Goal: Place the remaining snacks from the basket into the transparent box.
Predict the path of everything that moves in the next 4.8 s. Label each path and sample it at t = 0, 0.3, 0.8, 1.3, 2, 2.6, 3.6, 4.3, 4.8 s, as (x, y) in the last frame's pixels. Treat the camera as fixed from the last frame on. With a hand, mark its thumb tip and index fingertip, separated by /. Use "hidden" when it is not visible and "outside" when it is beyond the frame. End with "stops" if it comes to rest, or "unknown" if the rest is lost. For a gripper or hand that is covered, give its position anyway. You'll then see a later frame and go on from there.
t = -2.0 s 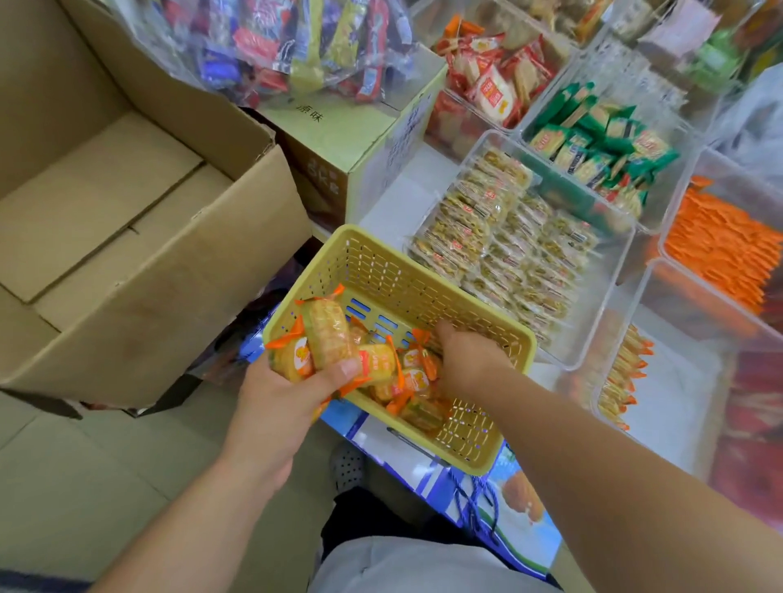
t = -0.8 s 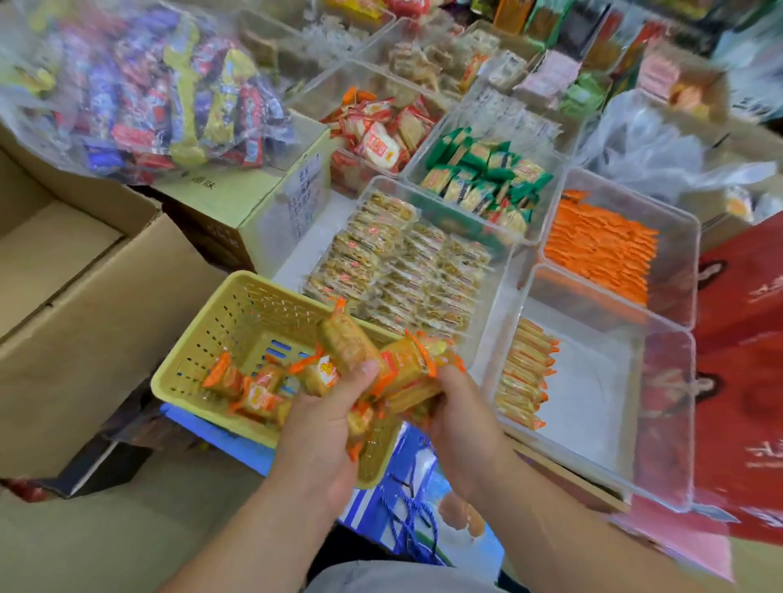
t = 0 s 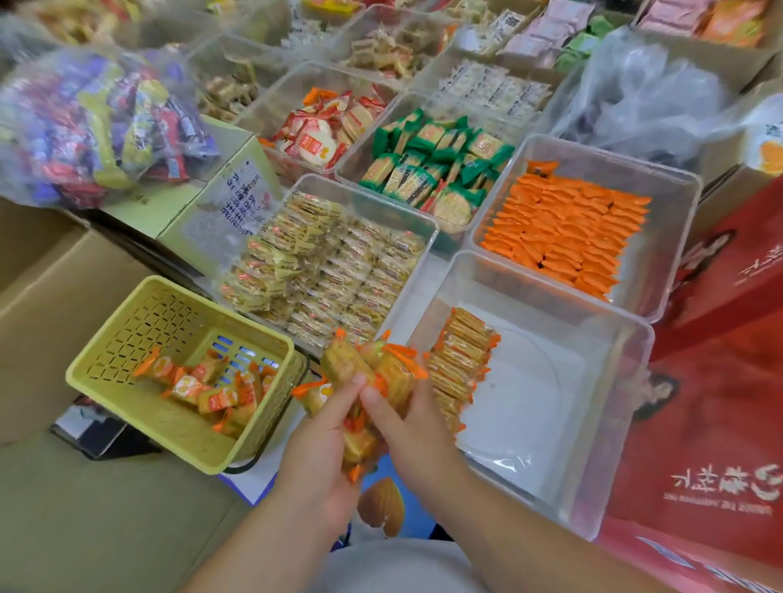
bunch of orange-ended biscuit packets: (340, 381) (354, 371) (356, 347) (383, 324) (409, 336) (477, 365) (468, 373) (469, 379) (467, 384)
bunch of orange-ended biscuit packets: (394, 373) (407, 375) (394, 396) (429, 369) (509, 399) (520, 385) (530, 362) (489, 317) (494, 316)
left hand: (367, 377)/(384, 372) (384, 379)/(394, 374) (380, 360)/(398, 357) (411, 328)/(416, 331) (429, 358)/(423, 342) (464, 387)/(460, 362) (455, 382)/(464, 354) (452, 367)/(467, 352) (447, 376)/(464, 359)
right hand: (360, 386)/(390, 341) (402, 346)/(375, 370) (394, 349)/(361, 366) (421, 360)/(432, 337) (500, 420)/(523, 392) (503, 410)/(528, 388) (523, 382)/(547, 365) (503, 351)/(503, 309) (505, 338)/(513, 312)

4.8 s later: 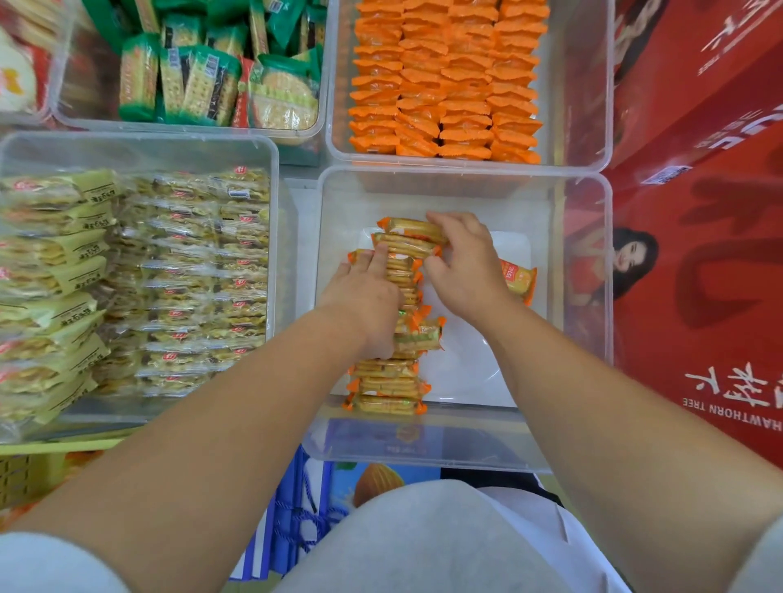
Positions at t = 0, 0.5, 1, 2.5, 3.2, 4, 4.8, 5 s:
bunch of orange-ended biscuit packets: (414, 334) (415, 361) (418, 355) (369, 435) (472, 336) (436, 383) (445, 383) (458, 377)
bunch of orange-ended biscuit packets: (410, 237) (380, 237) stops
left hand: (386, 339)/(397, 302) (383, 367)/(395, 333) (398, 378)/(394, 348) (310, 381)/(377, 366) (396, 416)/(297, 341) (399, 429)/(298, 344) (391, 435)/(302, 352) (362, 491)/(316, 403)
right hand: (435, 259)/(430, 218) (394, 221)/(391, 234) (463, 278)/(473, 243) (386, 377)/(342, 388) (452, 354)/(480, 318) (442, 394)/(439, 340) (437, 405)/(450, 335) (433, 400)/(449, 333)

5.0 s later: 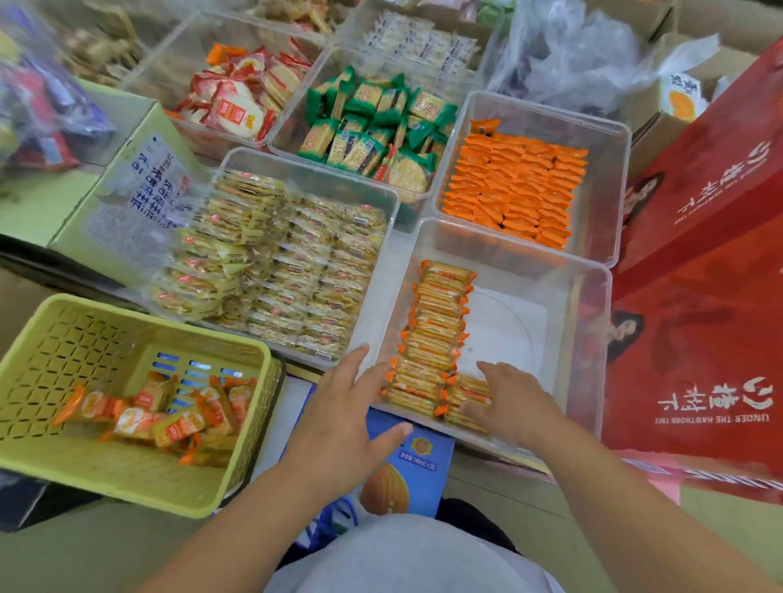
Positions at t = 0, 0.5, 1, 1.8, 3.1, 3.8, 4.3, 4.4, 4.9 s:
bunch of orange-ended biscuit packets: (135, 421) (162, 433) (172, 424) (174, 424) (416, 378) (458, 363) (503, 327) (516, 322) (478, 360)
left hand: (411, 422)/(393, 353) (163, 397)/(149, 371) (150, 446)/(172, 374) (163, 434)/(180, 405) (438, 380)/(417, 342) (451, 367)/(448, 325) (459, 372)/(439, 331) (432, 378)/(395, 334) (419, 387)/(368, 340)
right hand: (459, 401)/(479, 358) (216, 443)/(236, 389) (216, 450)/(221, 402) (208, 454)/(223, 405) (436, 392)/(423, 361) (461, 367)/(455, 325) (496, 327)/(540, 298) (502, 322)/(559, 293) (480, 359)/(493, 333)

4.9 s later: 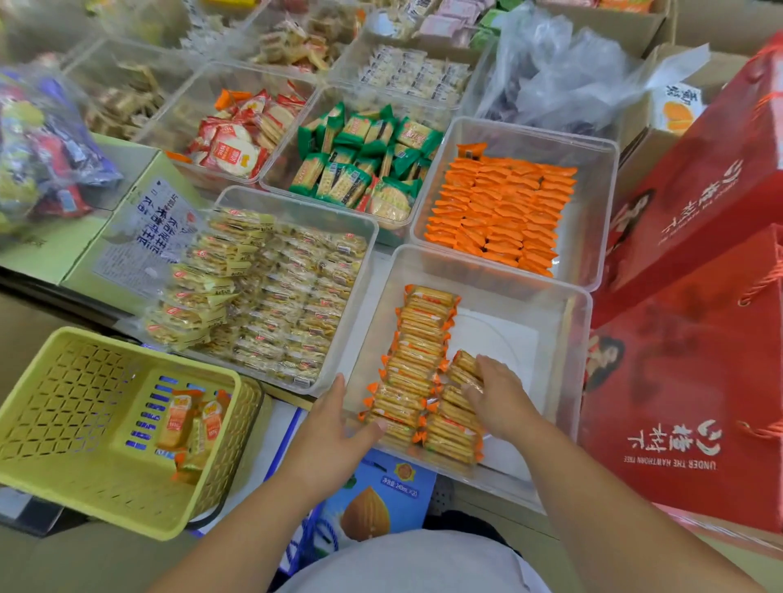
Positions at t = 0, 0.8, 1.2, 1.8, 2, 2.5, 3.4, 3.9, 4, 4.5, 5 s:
bunch of orange-ended biscuit packets: (192, 422) (192, 422) (192, 422) (192, 422) (192, 422) (205, 420) (250, 428) (255, 439) (254, 439) (242, 442) (229, 432)
left hand: (383, 417)/(341, 367) (384, 422)/(340, 369) (381, 420)/(338, 373) (357, 422)/(325, 370) (245, 403)/(242, 407) (170, 425)/(172, 375) (243, 421)/(229, 419) (253, 434)/(248, 426) (250, 436)/(251, 425) (247, 445)/(247, 438) (221, 431)/(224, 413)
right hand: (463, 385)/(479, 358) (444, 382)/(461, 353) (457, 392)/(510, 362) (462, 389)/(504, 367) (385, 392)/(410, 353) (204, 462)/(195, 427) (207, 463)/(199, 426) (203, 463)/(195, 427) (205, 462)/(197, 426) (208, 462)/(198, 426) (204, 463)/(189, 427)

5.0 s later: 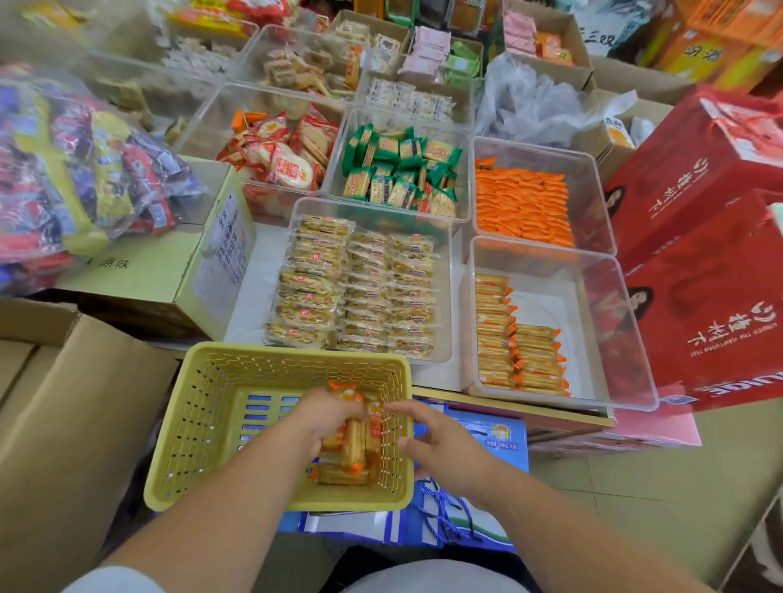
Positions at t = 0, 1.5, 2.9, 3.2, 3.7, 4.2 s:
bunch of orange-ended biscuit packets: (346, 432) (226, 497) (323, 421) (415, 385) (479, 384) (495, 384)
bunch of orange-ended biscuit packets: (343, 473) (340, 449) (385, 389) (506, 355) (597, 352) (589, 355)
left hand: (371, 419)/(356, 408) (190, 494)/(191, 444) (329, 408)/(321, 384) (468, 368)/(448, 356) (554, 339)/(499, 350) (588, 353)/(552, 347)
right hand: (398, 438)/(380, 407) (366, 445)/(369, 433) (388, 363)/(365, 368) (485, 348)/(466, 343) (569, 341)/(554, 336) (556, 355)/(544, 346)

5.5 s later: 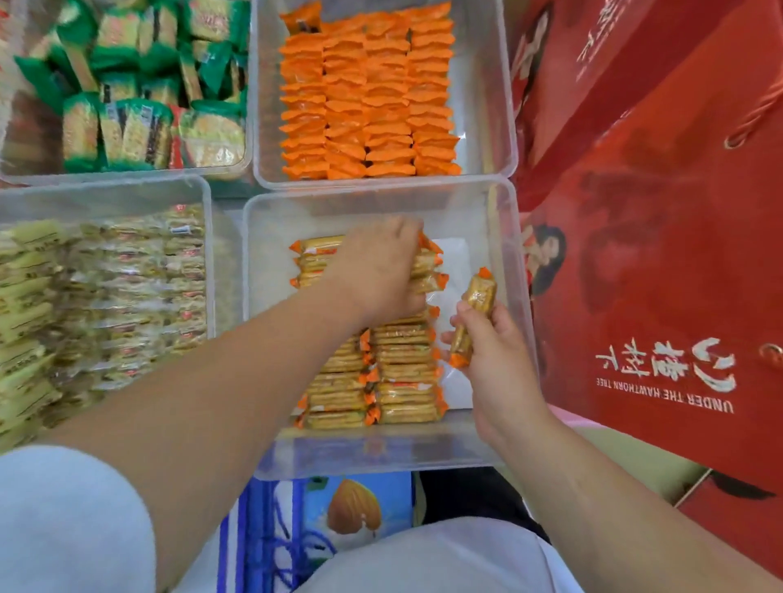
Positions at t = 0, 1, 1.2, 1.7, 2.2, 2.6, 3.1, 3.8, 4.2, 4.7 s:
bunch of orange-ended biscuit packets: (420, 271) (429, 274) (415, 289) (419, 293) (420, 290) (414, 300) (403, 313) stops
bunch of orange-ended biscuit packets: (472, 315) (452, 290) (454, 286) (450, 297) (457, 292) (447, 273) (384, 270) (367, 278) stops
orange-ended biscuit packet: hidden (441, 248) (437, 257) (422, 254) (422, 254) (422, 254) (422, 254) (400, 249) (388, 247) (363, 256)
left hand: (426, 294)/(413, 223) (425, 284)/(436, 225) (422, 282)/(422, 246) (416, 294)/(411, 275) (399, 298)/(410, 268) (406, 292)/(394, 271) (384, 313)/(387, 280) (389, 310)/(397, 252) (390, 309)/(394, 255) (365, 338)/(354, 300)
right hand: (457, 304)/(455, 308) (449, 294)/(438, 298) (444, 284)/(439, 287) (442, 289)/(435, 296) (452, 286)/(447, 292) (440, 280)/(441, 273) (403, 270)/(398, 249) (408, 255)/(438, 242) (415, 259)/(418, 234) (416, 276)/(394, 235)

